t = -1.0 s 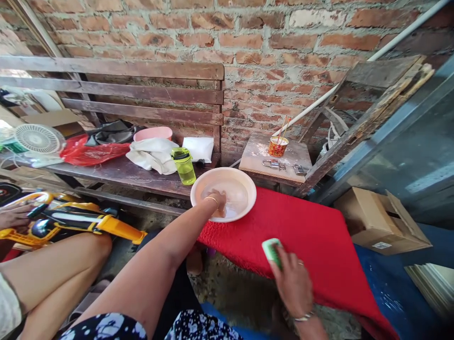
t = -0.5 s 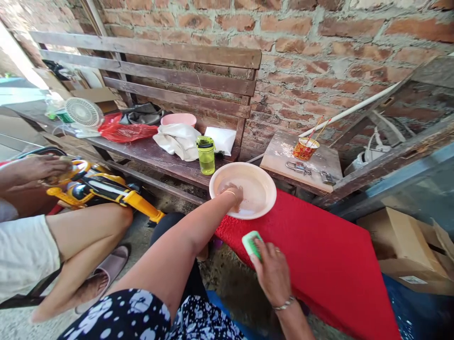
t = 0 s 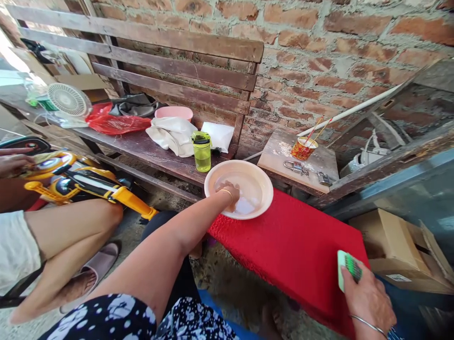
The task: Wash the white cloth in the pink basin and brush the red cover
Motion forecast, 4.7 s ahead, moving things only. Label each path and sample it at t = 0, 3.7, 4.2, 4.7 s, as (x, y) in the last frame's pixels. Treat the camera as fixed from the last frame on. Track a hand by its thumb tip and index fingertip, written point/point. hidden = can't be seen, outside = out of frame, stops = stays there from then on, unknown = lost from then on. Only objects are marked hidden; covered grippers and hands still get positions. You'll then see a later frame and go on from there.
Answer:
green and white scrub brush: (348, 270) hidden hidden (275, 242)

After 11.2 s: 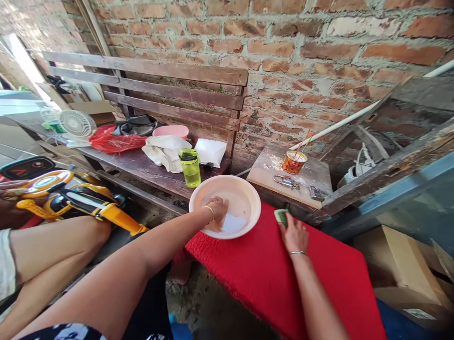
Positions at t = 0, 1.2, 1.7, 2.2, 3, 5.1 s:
green and white scrub brush: (282, 218) (327, 259) (377, 322) (397, 322) (241, 252) (291, 271)
left hand: (225, 232)/(228, 200) (213, 225)/(225, 200) (215, 226)/(225, 200) (216, 226)/(227, 200) (228, 231)/(230, 200) unknown
right hand: (281, 222)/(287, 214) (328, 267)/(333, 255) (380, 312)/(372, 310) (387, 309)/(401, 314) (239, 258)/(245, 243) (286, 270)/(300, 259)

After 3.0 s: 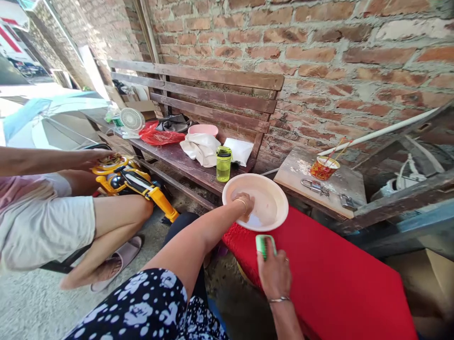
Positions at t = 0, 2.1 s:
green and white scrub brush: (265, 246) (316, 274)
right hand: (264, 251)/(270, 239) (310, 271)/(326, 265)

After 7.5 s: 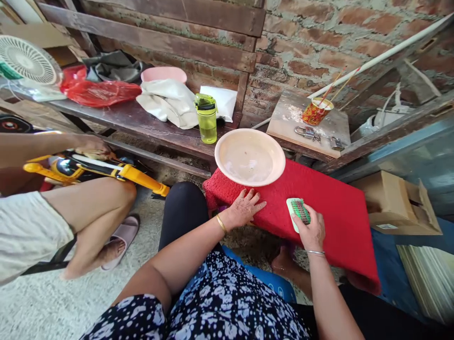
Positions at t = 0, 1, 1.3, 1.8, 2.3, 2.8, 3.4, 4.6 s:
green and white scrub brush: (298, 212) (299, 212) (300, 213) (299, 213) (299, 213) (286, 213) (282, 213) (355, 255)
left hand: (253, 219)/(265, 203) (254, 214)/(266, 202) (255, 214)/(266, 202) (256, 211)/(266, 203) (255, 214)/(266, 203) (251, 201)/(251, 199) (237, 191)/(239, 191) (235, 190)/(238, 189)
right hand: (295, 213)/(302, 205) (295, 212)/(304, 205) (295, 212)/(304, 204) (294, 212)/(304, 204) (294, 212)/(305, 204) (279, 212)/(290, 203) (275, 213)/(287, 203) (343, 244)/(366, 247)

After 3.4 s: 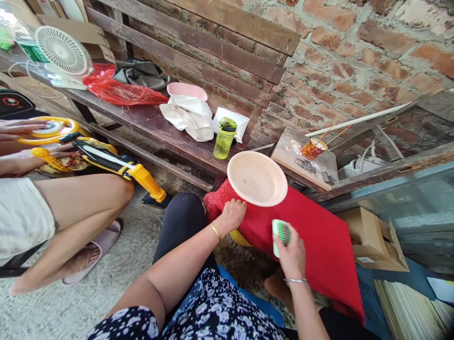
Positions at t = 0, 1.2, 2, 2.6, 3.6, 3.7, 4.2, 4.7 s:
green and white scrub brush: (281, 235) (342, 286) (292, 253) (294, 239) (276, 226) (275, 221) (280, 217) (310, 214)
left hand: (241, 208)/(242, 208) (240, 207)/(242, 206) (264, 226)/(265, 217) (263, 224)/(265, 218) (260, 222)/(263, 217) stops
right hand: (275, 235)/(286, 227) (333, 274)/(351, 279) (296, 258)/(304, 249) (296, 243)/(302, 235) (280, 229)/(283, 221) (280, 226)/(282, 217) (285, 222)/(288, 214) (310, 217)/(314, 214)

